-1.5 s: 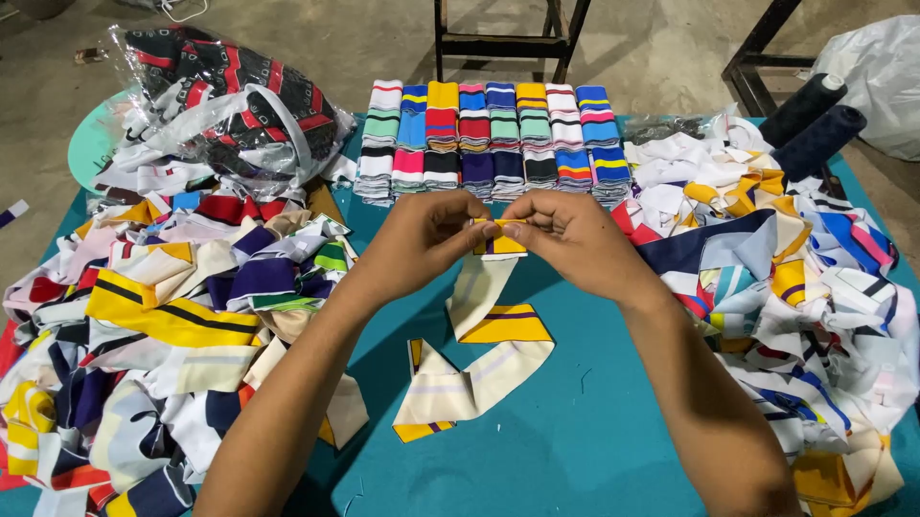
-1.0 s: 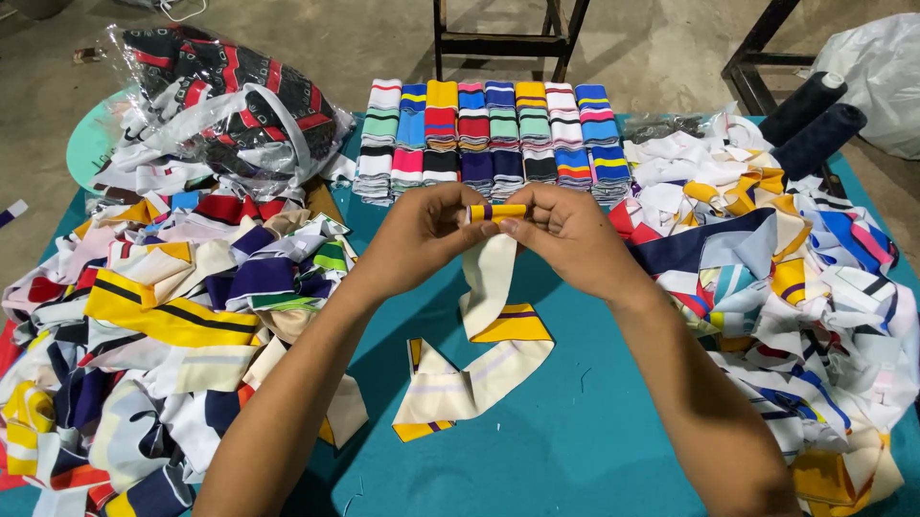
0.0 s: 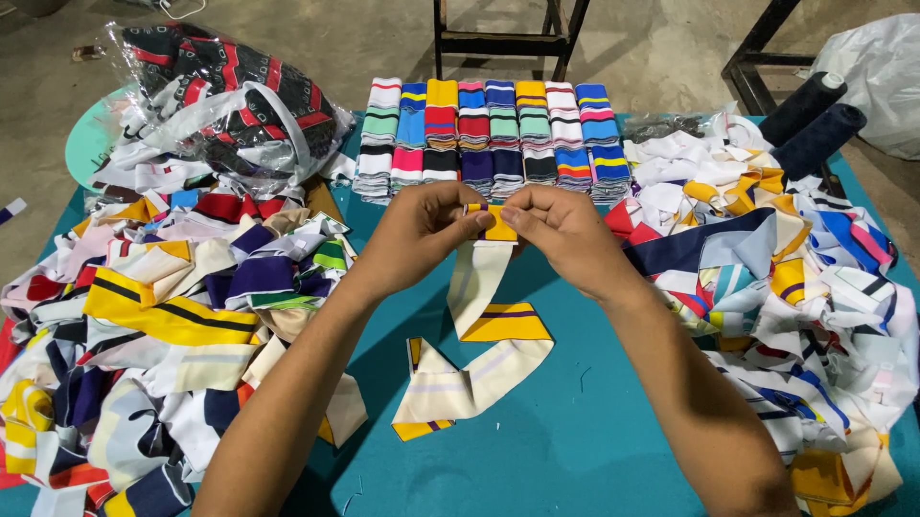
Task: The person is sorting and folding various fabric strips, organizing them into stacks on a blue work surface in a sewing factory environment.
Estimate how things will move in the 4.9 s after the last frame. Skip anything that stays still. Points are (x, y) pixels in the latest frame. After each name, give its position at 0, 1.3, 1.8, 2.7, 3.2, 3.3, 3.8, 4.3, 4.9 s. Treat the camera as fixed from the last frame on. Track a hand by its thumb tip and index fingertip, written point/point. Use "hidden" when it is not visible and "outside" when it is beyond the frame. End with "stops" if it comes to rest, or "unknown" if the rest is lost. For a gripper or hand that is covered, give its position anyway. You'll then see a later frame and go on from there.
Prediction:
left hand: (489, 211)/(498, 211) (490, 231)/(492, 223) (492, 226)/(495, 217) (478, 220)/(495, 212) (495, 224)/(496, 181) (494, 230)/(499, 214) (492, 226)/(493, 215) (483, 229)/(494, 211) (490, 237)/(502, 221)
right hand: (503, 211)/(488, 219) (503, 216)/(489, 215) (497, 220)/(486, 206) (518, 220)/(501, 218) (504, 216)/(498, 204) (507, 213)/(500, 203) (501, 216)/(490, 199) (510, 223)/(498, 205) (519, 211)/(502, 192)

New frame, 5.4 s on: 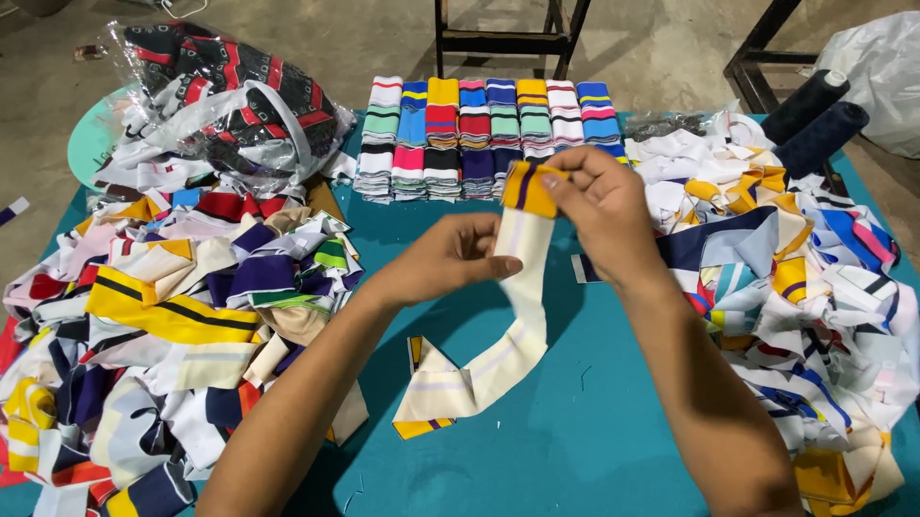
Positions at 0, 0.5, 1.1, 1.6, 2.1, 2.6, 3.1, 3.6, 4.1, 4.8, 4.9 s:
yellow fabric strip with purple stripe and cream back: (528, 215) (573, 188) (573, 217) (502, 261) (487, 254) (489, 264) (489, 254) (491, 247) (493, 270) (491, 245) (489, 245)
left hand: (529, 261)/(522, 255) (467, 273)/(484, 252) (459, 328)/(490, 259) (503, 250)/(508, 234) (479, 241)/(479, 235) (478, 235)/(482, 241) (486, 238)/(485, 238) (490, 248)/(492, 239) (483, 246)/(494, 247) (489, 249)/(487, 247) (489, 246)/(485, 250)
right hand: (547, 176)/(543, 163) (643, 127)/(646, 119) (628, 135)/(625, 131) (507, 230)/(501, 219) (485, 246)/(484, 250) (489, 253)/(483, 254) (492, 260)/(479, 251) (497, 253)/(486, 244) (511, 249)/(493, 239) (497, 240)/(490, 234) (493, 243)/(486, 235)

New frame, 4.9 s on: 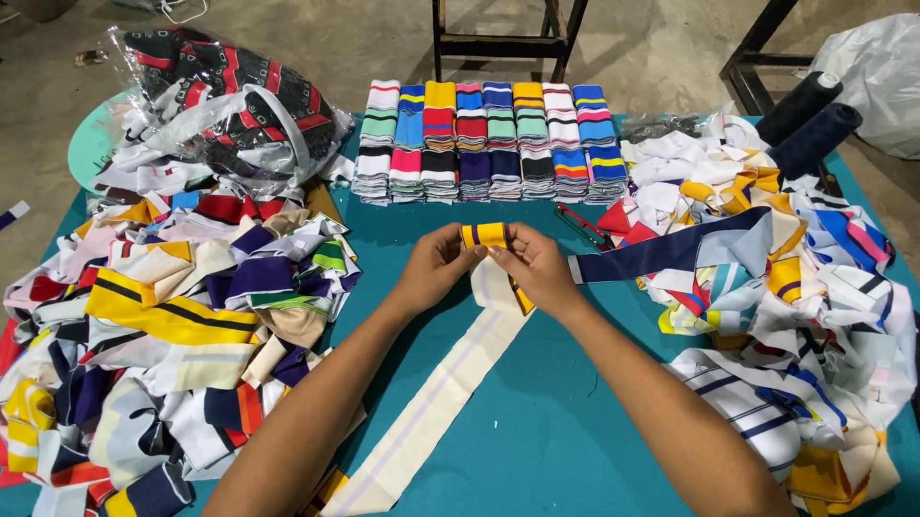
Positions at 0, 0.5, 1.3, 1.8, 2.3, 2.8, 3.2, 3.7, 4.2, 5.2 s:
yellow fabric strip with purple stripe and cream back: (486, 247) (488, 245) (490, 251) (468, 244) (479, 250) (479, 252) (480, 251) (482, 277) (486, 269) (485, 266)
left hand: (486, 248)/(483, 252) (478, 247)/(483, 244) (480, 241)/(479, 229) (458, 223)/(454, 212) (481, 251)/(472, 214) (479, 248)/(477, 247) (473, 256)/(482, 248) (483, 265)/(487, 249) (486, 258)/(483, 223) (467, 245)/(482, 240)
right hand: (490, 245)/(483, 238) (494, 246)/(485, 236) (486, 255)/(479, 246) (491, 296)/(483, 304) (481, 251)/(475, 249) (485, 255)/(476, 248) (492, 254)/(483, 248) (502, 257)/(485, 249) (494, 251)/(487, 250) (507, 248)/(491, 222)

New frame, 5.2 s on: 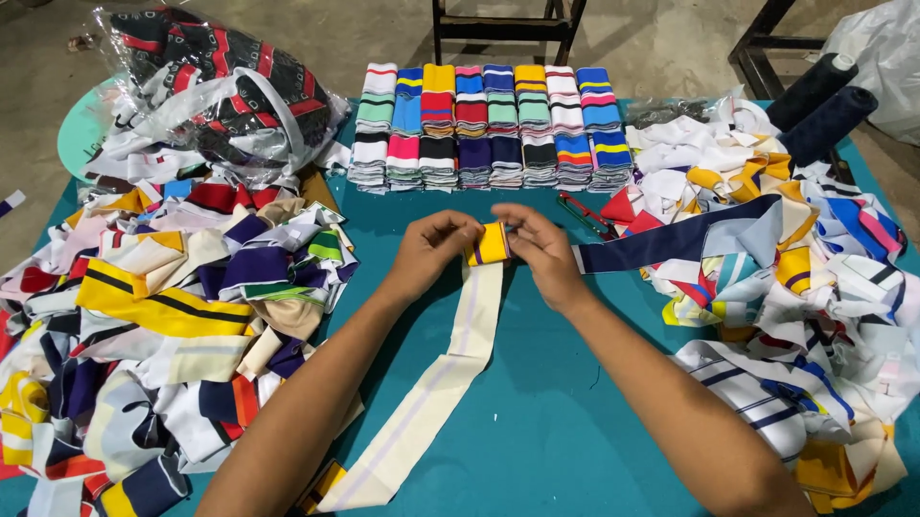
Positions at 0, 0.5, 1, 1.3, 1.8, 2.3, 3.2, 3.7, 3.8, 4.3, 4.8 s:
yellow fabric strip with purple stripe and cream back: (487, 253) (484, 250) (494, 234) (492, 234) (482, 247) (484, 245) (478, 255) (481, 251) (484, 252) (490, 244) (509, 224)
left hand: (470, 231)/(485, 227) (489, 244)/(489, 223) (487, 242)/(490, 229) (481, 232)/(492, 221) (476, 237)/(477, 218) (480, 227)/(478, 225) (459, 225)/(480, 224) (483, 237)/(482, 209) (483, 234)/(484, 210) (477, 230)/(485, 232) (496, 270)/(493, 237)
right hand: (510, 235)/(494, 208) (486, 244)/(489, 197) (503, 223)/(497, 222) (494, 237)/(491, 232) (509, 228)/(493, 206) (489, 234)/(481, 231) (498, 243)/(487, 231) (495, 236)/(484, 237) (495, 234)/(488, 236) (501, 230)/(492, 225) (517, 220)/(511, 213)

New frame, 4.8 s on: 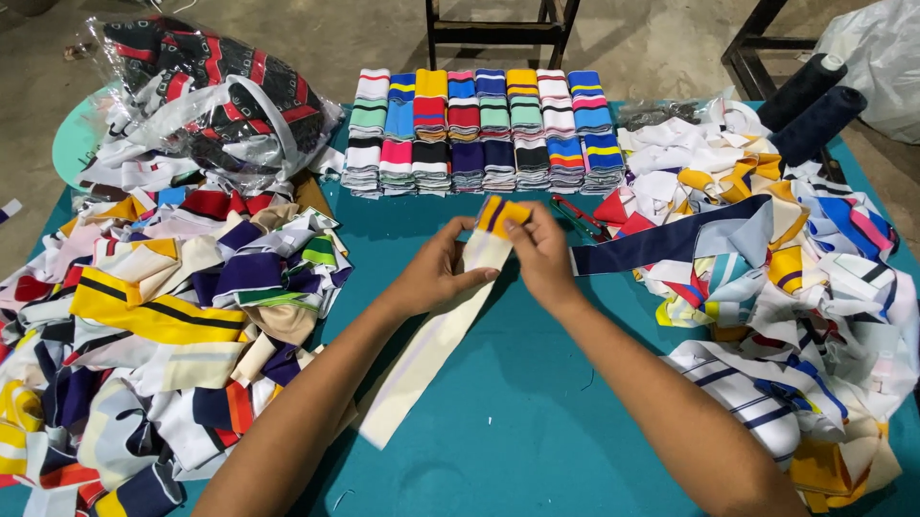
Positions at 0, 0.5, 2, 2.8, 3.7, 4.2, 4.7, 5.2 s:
yellow fabric strip with purple stripe and cream back: (500, 225) (506, 222) (481, 255) (479, 240) (475, 235) (481, 258) (480, 251) (483, 240)
left hand: (488, 272)/(484, 238) (462, 228)/(465, 229) (479, 244)/(481, 231) (473, 238)/(474, 233) stops
right hand: (508, 221)/(502, 215) (515, 214)/(509, 208) (487, 236)/(477, 233) (483, 244)/(475, 242) (487, 241)/(478, 233) (498, 230)/(482, 218) (483, 238)/(475, 235) (487, 233)/(478, 235)

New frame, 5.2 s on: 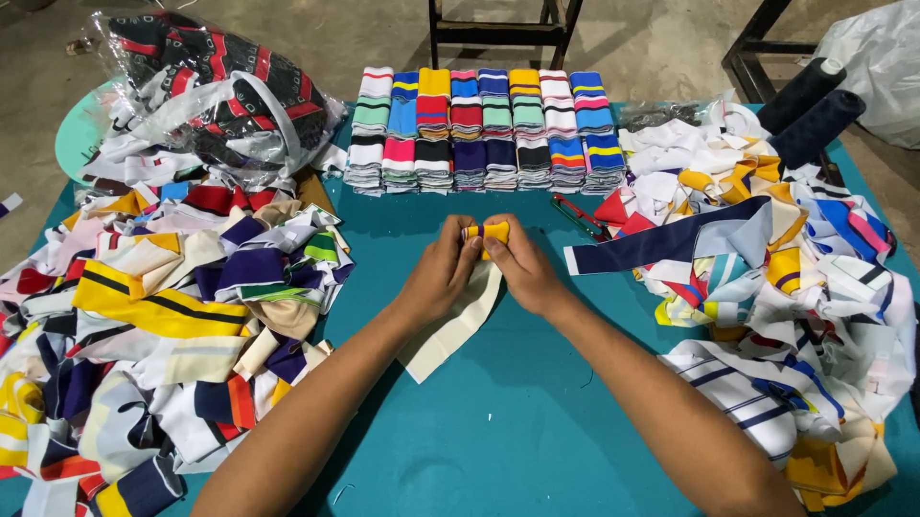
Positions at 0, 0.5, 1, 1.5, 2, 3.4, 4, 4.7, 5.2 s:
yellow fabric strip with purple stripe and cream back: (486, 240) (481, 240) (483, 239) (483, 236) (479, 250) (480, 238) (477, 261) (486, 248) (482, 243)
left hand: (475, 239)/(478, 237) (468, 234)/(473, 234) (476, 237)/(476, 233) (477, 237)/(479, 234) (469, 240)/(478, 232) (477, 234)/(475, 229) (461, 228)/(473, 232) (481, 240)/(489, 235) (487, 246)/(482, 238)

